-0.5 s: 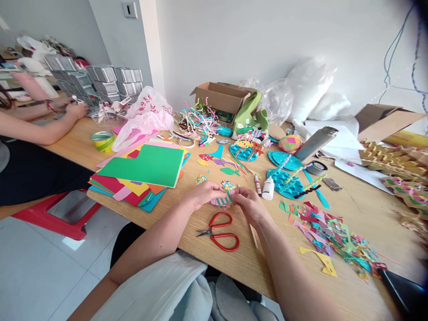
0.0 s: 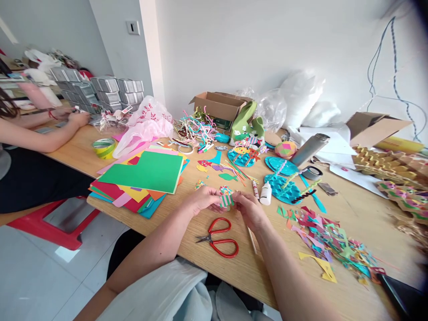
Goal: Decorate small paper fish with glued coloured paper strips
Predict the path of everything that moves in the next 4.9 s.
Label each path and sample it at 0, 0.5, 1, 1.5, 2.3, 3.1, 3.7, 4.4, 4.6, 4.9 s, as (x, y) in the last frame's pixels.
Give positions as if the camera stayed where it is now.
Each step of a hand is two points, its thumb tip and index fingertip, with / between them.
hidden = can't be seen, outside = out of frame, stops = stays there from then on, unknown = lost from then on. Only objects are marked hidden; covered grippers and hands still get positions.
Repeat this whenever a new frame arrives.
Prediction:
pink paper fish with green stripes: (226, 201) (227, 195) (227, 195) (226, 197) (227, 197) (226, 194) (224, 187) (223, 178) stops
left hand: (229, 203)/(225, 203) (228, 198)/(225, 200) (232, 201)/(227, 202) (232, 203)/(229, 203) (230, 200)/(227, 200) (229, 199)/(225, 199) (226, 190)/(225, 191) (227, 180)/(225, 182) stops
right hand: (232, 195)/(233, 201) (233, 193)/(235, 200) (227, 196)/(232, 203) (228, 194)/(230, 201) (231, 191)/(231, 200) (226, 198)/(229, 204) (240, 189)/(242, 196) (255, 195)/(251, 192) stops

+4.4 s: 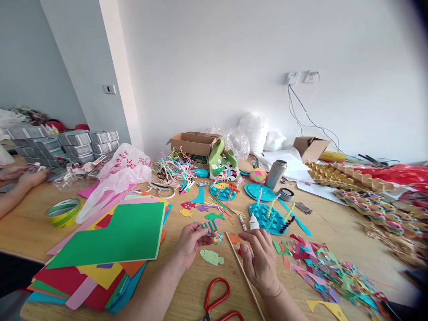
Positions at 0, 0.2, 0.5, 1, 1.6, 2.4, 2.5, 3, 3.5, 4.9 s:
pink paper fish with green stripes: (209, 226) (212, 229) (209, 228) (210, 229) (210, 229) (216, 234) (218, 236) (221, 240) stops
left hand: (212, 230)/(212, 231) (214, 231)/(213, 233) (212, 229)/(211, 231) (213, 232)/(212, 233) (213, 232)/(213, 234) (217, 238)/(217, 235) (218, 240)/(218, 237) (221, 246)/(221, 244) (221, 246)/(217, 248) (215, 234)/(217, 241)
right hand: (243, 243)/(239, 240) (242, 243)/(238, 241) (241, 243)/(237, 242) (239, 245)/(236, 246) (240, 243)/(236, 245) (234, 240)/(226, 247) (233, 239)/(224, 247) (220, 243)/(222, 247) (217, 248)/(219, 252) (221, 242)/(222, 244)

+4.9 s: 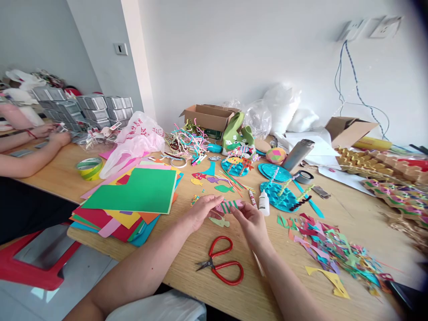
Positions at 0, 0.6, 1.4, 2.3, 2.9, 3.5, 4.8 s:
pink paper fish with green stripes: (229, 207) (225, 201) (226, 207) (228, 208) (220, 202) (221, 198) (214, 193)
left hand: (226, 199)/(227, 206) (222, 205)/(220, 204) (225, 213)/(224, 211) (229, 210)/(224, 212) (221, 200)/(218, 202) (219, 197)/(215, 200) (212, 193)/(210, 194)
right hand: (230, 207)/(230, 209) (239, 202)/(233, 204) (226, 211)/(226, 210) (224, 212)/(224, 212) (246, 198)/(239, 205) (264, 228)/(261, 222) (270, 218)/(268, 216)

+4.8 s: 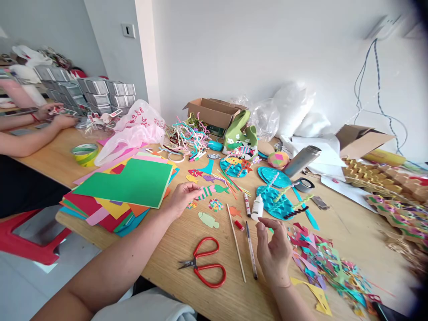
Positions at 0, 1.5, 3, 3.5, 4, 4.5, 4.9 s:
orange paper strip: hidden hidden hidden hidden (196, 185) (198, 203) (201, 207)
right hand: (260, 224)/(258, 222) (235, 184)/(236, 181) unknown

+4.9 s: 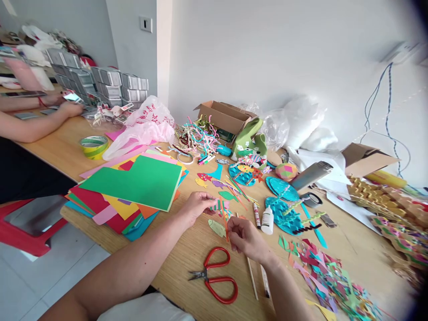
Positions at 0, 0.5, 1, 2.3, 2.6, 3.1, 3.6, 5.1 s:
pink paper fish with green stripes: (219, 206) (219, 205) (215, 196) (213, 193) (212, 194) (213, 194) (213, 194) (204, 190)
orange paper strip: (225, 219) (238, 207) (241, 199) stops
green paper strip: hidden hidden hidden hidden hidden (229, 182) hidden (213, 192)
left hand: (222, 202)/(219, 202) (221, 202)/(217, 202) (215, 193)/(211, 195) (213, 190)/(211, 192) (212, 190)/(210, 192) (213, 190)/(211, 193) (212, 192)/(211, 193) (212, 192)/(206, 189)
right hand: (231, 238)/(230, 237) (239, 216)/(239, 218) (247, 194)/(247, 198) (226, 184)/(227, 178) (228, 184)/(230, 179) (236, 184)/(235, 187) (232, 184)/(233, 183) (216, 197)/(215, 201)

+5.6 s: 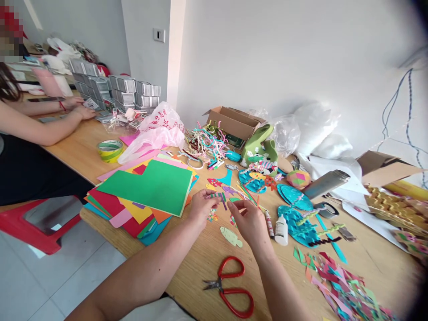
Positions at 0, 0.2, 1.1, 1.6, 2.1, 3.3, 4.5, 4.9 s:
pink paper fish with green stripes: (219, 197) (223, 201) (225, 206) (227, 207) (228, 208) (217, 197) (223, 199) (224, 200)
green paper strip: (233, 201) (229, 205) (232, 209) (234, 211) (233, 210) (249, 195) stops
left hand: (224, 198)/(217, 195) (229, 204)/(222, 198) (230, 209)/(225, 202) (233, 212)/(227, 204) (234, 212)/(227, 205) (226, 201)/(218, 197) (229, 203)/(222, 199) (229, 203)/(222, 199)
right hand: (228, 203)/(231, 209) (226, 210)/(227, 217) (229, 212)/(228, 220) (232, 213)/(231, 220) (232, 213)/(232, 222) (258, 204)/(253, 204) (262, 207)/(258, 207) (258, 205)/(255, 204)

